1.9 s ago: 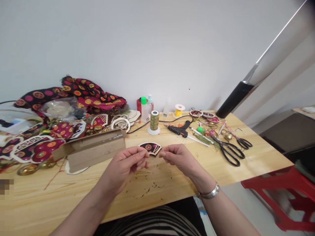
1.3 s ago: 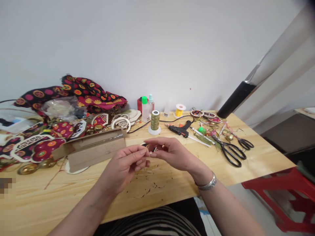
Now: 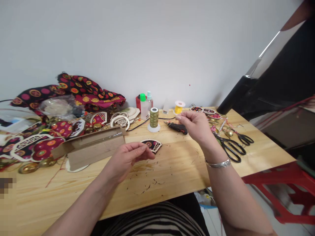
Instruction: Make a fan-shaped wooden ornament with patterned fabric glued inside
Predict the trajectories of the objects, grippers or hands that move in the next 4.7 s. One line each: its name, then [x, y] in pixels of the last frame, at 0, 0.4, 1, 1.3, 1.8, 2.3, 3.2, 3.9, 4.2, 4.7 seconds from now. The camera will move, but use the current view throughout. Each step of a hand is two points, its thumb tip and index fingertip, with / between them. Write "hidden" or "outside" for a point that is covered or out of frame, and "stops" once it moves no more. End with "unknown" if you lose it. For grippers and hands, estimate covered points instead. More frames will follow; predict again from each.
right hand: [177, 116]/[180, 124] [183, 116]/[184, 123] [180, 120]/[182, 126] [181, 120]/[181, 126] [182, 122]/[179, 125] [182, 121]/[180, 124] [184, 119]/[180, 122] [181, 115]/[177, 114] [179, 113]/[180, 113] [178, 114]/[178, 114]

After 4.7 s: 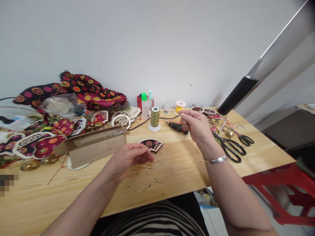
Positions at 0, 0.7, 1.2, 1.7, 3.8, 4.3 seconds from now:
thin length of thread: [164, 131] [163, 132] [162, 140] [164, 142] [171, 144] [157, 153]
left hand: [151, 148]/[151, 153] [151, 148]/[151, 153] [145, 146]/[145, 153] [142, 146]/[144, 153] [135, 152]/[134, 135] [156, 155]/[160, 152]
right hand: [179, 113]/[179, 113] [178, 115]/[175, 115] [184, 136]/[182, 137] [186, 138]/[191, 145] [174, 137]/[176, 145] [159, 147]/[161, 156]

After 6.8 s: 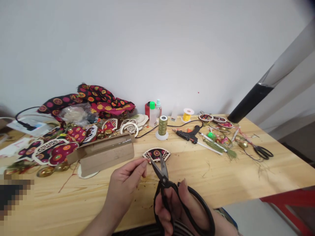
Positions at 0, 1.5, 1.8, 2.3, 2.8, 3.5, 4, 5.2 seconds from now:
large black scissors: [171, 191] [171, 188] [170, 187] [189, 178] [223, 168] stops
thin length of thread: [148, 163] [152, 165] [152, 165] [148, 164] [144, 161] [133, 155] [130, 171] [147, 155]
left hand: [147, 163]/[148, 160] [151, 168]/[154, 163] [151, 167]/[154, 163] [148, 166]/[149, 162] [143, 159]/[144, 158] [135, 157]/[136, 160] [120, 161]/[121, 164] [113, 162]/[112, 168]
right hand: [184, 178]/[157, 210] [177, 176]/[161, 206] [177, 176]/[161, 205] [178, 172]/[185, 181] [222, 168]/[226, 177] [148, 184]/[143, 153] [143, 174]/[141, 178] [179, 140]/[179, 145]

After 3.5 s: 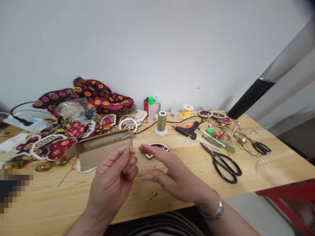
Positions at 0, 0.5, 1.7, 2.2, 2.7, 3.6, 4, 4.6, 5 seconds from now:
thin length of thread: [130, 149] [128, 165] [145, 150] [146, 160] [163, 163] [158, 166] [155, 160] stops
left hand: [133, 151]/[133, 154] [116, 154]/[118, 158] [109, 156]/[109, 162] unknown
right hand: [145, 178]/[140, 147] [141, 168]/[138, 172] [178, 134]/[177, 140] [177, 141]/[177, 147] [165, 158]/[163, 164] [160, 161]/[163, 168] [161, 148]/[160, 153] [222, 165]/[221, 160] [227, 166]/[224, 161]

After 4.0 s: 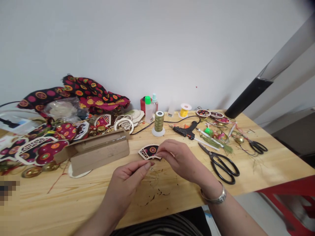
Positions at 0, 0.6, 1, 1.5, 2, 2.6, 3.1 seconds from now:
large black scissors: [220, 164] [217, 163] [219, 164] [182, 198] [175, 188] [174, 183] [176, 184]
left hand: [152, 165]/[154, 163] [151, 157]/[152, 158] [151, 157]/[153, 158] [151, 160]/[152, 160] [154, 166]/[159, 165] [155, 166]/[161, 163] [153, 163]/[155, 164]
right hand: [159, 151]/[157, 155] [220, 166]/[219, 160] [226, 167]/[223, 162] [173, 216]/[179, 199] [163, 194]/[173, 189] [162, 189]/[174, 186] [162, 191]/[177, 193]

